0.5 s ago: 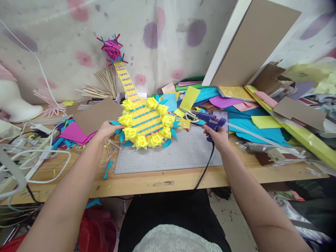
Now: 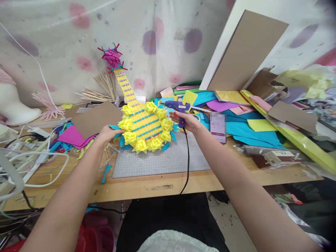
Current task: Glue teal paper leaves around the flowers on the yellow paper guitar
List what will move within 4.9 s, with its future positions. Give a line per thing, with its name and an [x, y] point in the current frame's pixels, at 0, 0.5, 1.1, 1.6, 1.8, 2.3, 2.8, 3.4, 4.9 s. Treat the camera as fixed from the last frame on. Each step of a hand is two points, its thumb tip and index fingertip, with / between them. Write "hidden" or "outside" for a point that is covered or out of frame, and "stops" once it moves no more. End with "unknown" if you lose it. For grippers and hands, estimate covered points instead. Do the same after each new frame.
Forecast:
yellow paper guitar with flowers: [142, 120] [140, 121] [139, 122] [139, 121] [138, 121] [136, 121] stops
purple hot glue gun: [178, 106] [174, 106] [167, 106] [166, 107] [166, 106] [146, 123] [140, 128] [135, 128] [135, 130]
left hand: [126, 132]/[120, 131] [125, 134]/[120, 132] [130, 138]/[125, 134] [130, 135]/[127, 133] [126, 132]/[125, 133] [128, 137]/[128, 139] [129, 141]/[122, 142] unknown
right hand: [174, 112]/[173, 112] [170, 112]/[169, 111] [162, 113]/[163, 111] [162, 114]/[162, 112] [162, 113]/[163, 111] [145, 130]/[152, 130] [137, 137]/[144, 133] [135, 138]/[141, 132] [135, 138]/[141, 133]

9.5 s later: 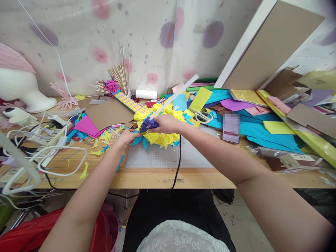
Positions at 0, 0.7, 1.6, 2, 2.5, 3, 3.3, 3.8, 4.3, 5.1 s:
yellow paper guitar with flowers: [148, 115] [148, 115] [148, 115] [148, 115] [151, 117] [149, 115] [143, 102] [127, 98] [144, 105] [150, 108]
purple hot glue gun: [149, 124] [196, 107] [209, 119] [211, 119] [213, 119] [213, 119] [215, 119] [211, 119] stops
left hand: [143, 136]/[139, 135] [112, 119]/[109, 116] [101, 103]/[109, 110] [126, 105]/[126, 106] [138, 107]/[145, 103] [133, 110]/[136, 106] [120, 109]/[123, 98] [109, 113]/[103, 108] [129, 119]/[125, 119] [138, 118]/[137, 113]
right hand: [149, 132]/[154, 127] [190, 112]/[188, 117] [203, 119]/[201, 124] [205, 119]/[202, 124] [207, 119]/[204, 124] [207, 119]/[204, 124] [209, 118]/[206, 123] [205, 120]/[202, 125] [204, 120]/[202, 125] [202, 121]/[201, 126]

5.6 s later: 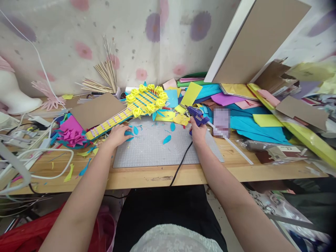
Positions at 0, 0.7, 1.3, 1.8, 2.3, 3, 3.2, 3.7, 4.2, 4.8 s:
purple hot glue gun: [197, 115] [196, 116] [174, 128] stops
pair of teal paper leaves: [132, 132] [139, 126] [151, 129] stops
left hand: [132, 136]/[132, 131] [140, 126]/[135, 124] [153, 129]/[143, 122] stops
right hand: [191, 117]/[190, 123] [188, 118]/[188, 124] [170, 131]/[172, 132] [168, 131]/[170, 130] [169, 131]/[169, 128] stops

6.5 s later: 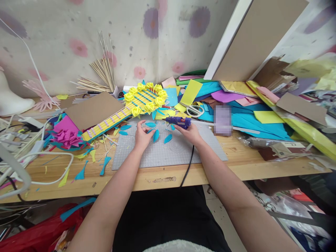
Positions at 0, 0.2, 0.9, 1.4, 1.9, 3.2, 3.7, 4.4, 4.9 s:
purple hot glue gun: [180, 122] [179, 122] [195, 118] [196, 120] [198, 123] stops
right hand: [173, 126]/[174, 124] [173, 127]/[173, 124] [188, 122]/[190, 126] [190, 124]/[196, 124] [190, 136]/[198, 136] [157, 126]/[163, 121] stops

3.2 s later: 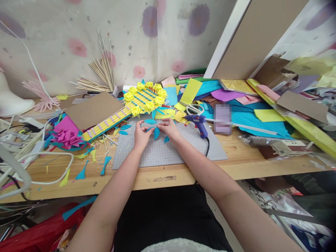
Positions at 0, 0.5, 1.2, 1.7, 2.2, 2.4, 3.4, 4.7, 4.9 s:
pair of teal paper leaves: [153, 126] [153, 126] [152, 126] [151, 126] [152, 125] [151, 126] [151, 126] [148, 120] [149, 119]
left hand: [154, 128]/[145, 121] [155, 127]/[145, 121] [156, 128]/[145, 122] [156, 128]/[146, 122] [157, 127]/[149, 122] [155, 126]/[147, 122] [156, 127]/[146, 123] [151, 118]/[144, 119] [151, 118]/[143, 118]
right hand: [156, 125]/[163, 121] [156, 126]/[162, 121] [155, 125]/[161, 120] [154, 125]/[161, 120] [154, 125]/[161, 120] [154, 126]/[160, 119] [160, 123]/[165, 116] [152, 122]/[156, 117] [153, 120]/[157, 116]

